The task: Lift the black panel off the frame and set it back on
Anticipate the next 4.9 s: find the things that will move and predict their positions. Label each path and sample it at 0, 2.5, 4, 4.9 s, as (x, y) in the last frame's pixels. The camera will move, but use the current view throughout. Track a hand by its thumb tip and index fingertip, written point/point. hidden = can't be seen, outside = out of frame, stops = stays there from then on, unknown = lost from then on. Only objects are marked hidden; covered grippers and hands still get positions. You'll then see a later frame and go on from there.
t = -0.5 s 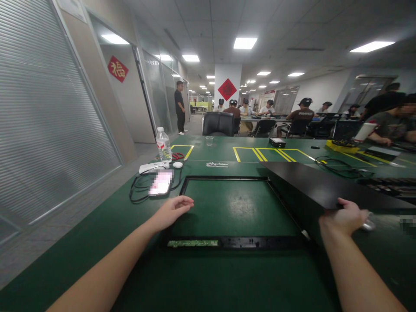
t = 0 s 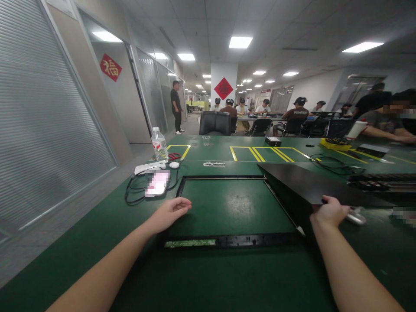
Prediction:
flat black panel: (318, 184) (239, 186) (216, 194) (224, 198)
left hand: (190, 210)/(191, 206) (172, 188)/(177, 185) (164, 188)/(168, 176) (174, 198)/(174, 188)
right hand: (321, 198)/(341, 200) (299, 196)/(295, 186) (283, 193)/(278, 188) (287, 193)/(284, 193)

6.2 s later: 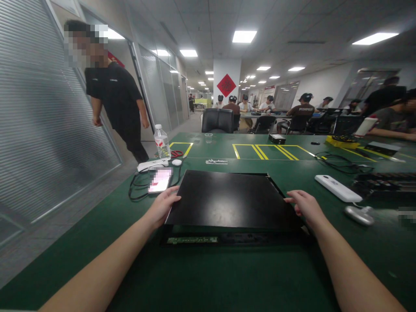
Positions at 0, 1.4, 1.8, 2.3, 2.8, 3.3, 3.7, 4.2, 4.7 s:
left hand: (183, 198)/(183, 188) (184, 201)/(185, 189) (184, 201)/(185, 189) (184, 197)/(185, 187) (186, 200)/(185, 191) (184, 203)/(186, 199) (183, 205)/(185, 199) (184, 206)/(184, 199) (182, 204)/(184, 196)

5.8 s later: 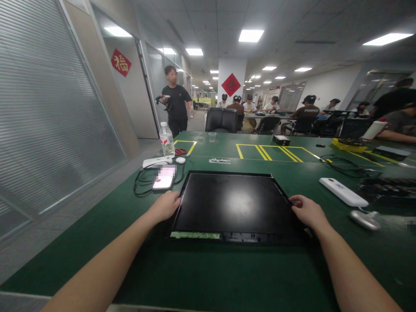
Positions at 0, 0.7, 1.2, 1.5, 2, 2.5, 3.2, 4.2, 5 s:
flat black panel: (234, 201) (232, 196) (232, 196) (232, 196) (232, 197) (231, 192) (233, 189) (300, 176) (325, 184)
left hand: (180, 199)/(177, 205) (183, 189)/(176, 193) (182, 186)/(179, 186) (185, 192)/(180, 182) (190, 194)/(188, 187) (186, 188)/(189, 179) (183, 192)/(185, 173) (195, 201)/(196, 199) (196, 202)/(197, 201)
right hand: (294, 208)/(289, 202) (296, 208)/(287, 202) (295, 208)/(287, 203) (295, 208)/(286, 203) (295, 208)/(286, 203) (294, 208)/(286, 203) (288, 194)/(286, 195) (323, 194)/(333, 196) (328, 197)/(348, 198)

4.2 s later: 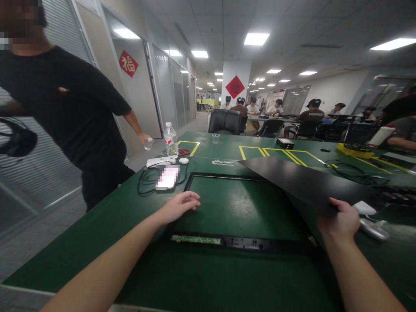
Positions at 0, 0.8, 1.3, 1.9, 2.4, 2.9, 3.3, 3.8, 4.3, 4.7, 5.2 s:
flat black panel: (306, 181) (332, 190) (332, 190) (327, 188) (291, 176) (252, 184) (239, 189) (229, 190) (229, 194) stops
left hand: (198, 203)/(199, 200) (199, 203)/(200, 202) (199, 207)/(201, 203) (200, 208)/(201, 204) (195, 195)/(194, 190) (180, 181)/(189, 182) (183, 191)/(185, 185) (185, 189)/(187, 182) (187, 191)/(188, 185) (189, 193)/(190, 186) (191, 194)/(192, 186)
right hand: (329, 200)/(340, 202) (334, 203)/(356, 206) (330, 203)/(352, 208) (329, 203)/(348, 207) (320, 196)/(326, 192) (312, 200)/(306, 192) (300, 202)/(291, 191) (296, 205)/(291, 195) (297, 204)/(294, 199) stops

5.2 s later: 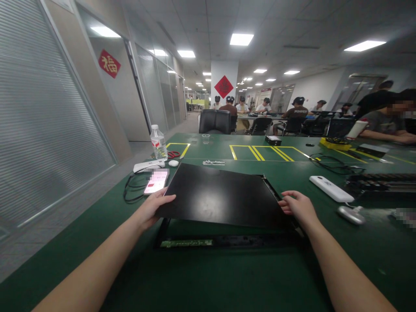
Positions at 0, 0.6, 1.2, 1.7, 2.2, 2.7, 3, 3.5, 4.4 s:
flat black panel: (221, 195) (225, 197) (225, 198) (225, 198) (225, 200) (225, 201) (225, 200) (226, 200) (226, 203)
left hand: (179, 198)/(180, 189) (183, 200)/(185, 191) (184, 202)/(185, 195) (183, 203)/(185, 194) (185, 203)/(185, 188) (184, 205)/(184, 189) (182, 198)/(182, 191) (178, 194)/(180, 190) (179, 206)/(180, 201)

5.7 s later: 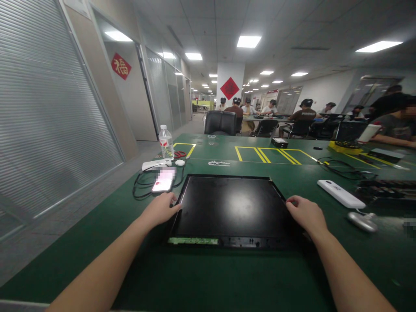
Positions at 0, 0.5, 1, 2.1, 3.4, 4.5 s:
flat black panel: (233, 204) (232, 204) (232, 203) (231, 200) (231, 199) (229, 195)
left hand: (181, 205)/(177, 205) (178, 206)/(175, 209) (176, 205)/(174, 210) (178, 198)/(174, 200) (186, 194)/(178, 185) (182, 189)/(184, 185)

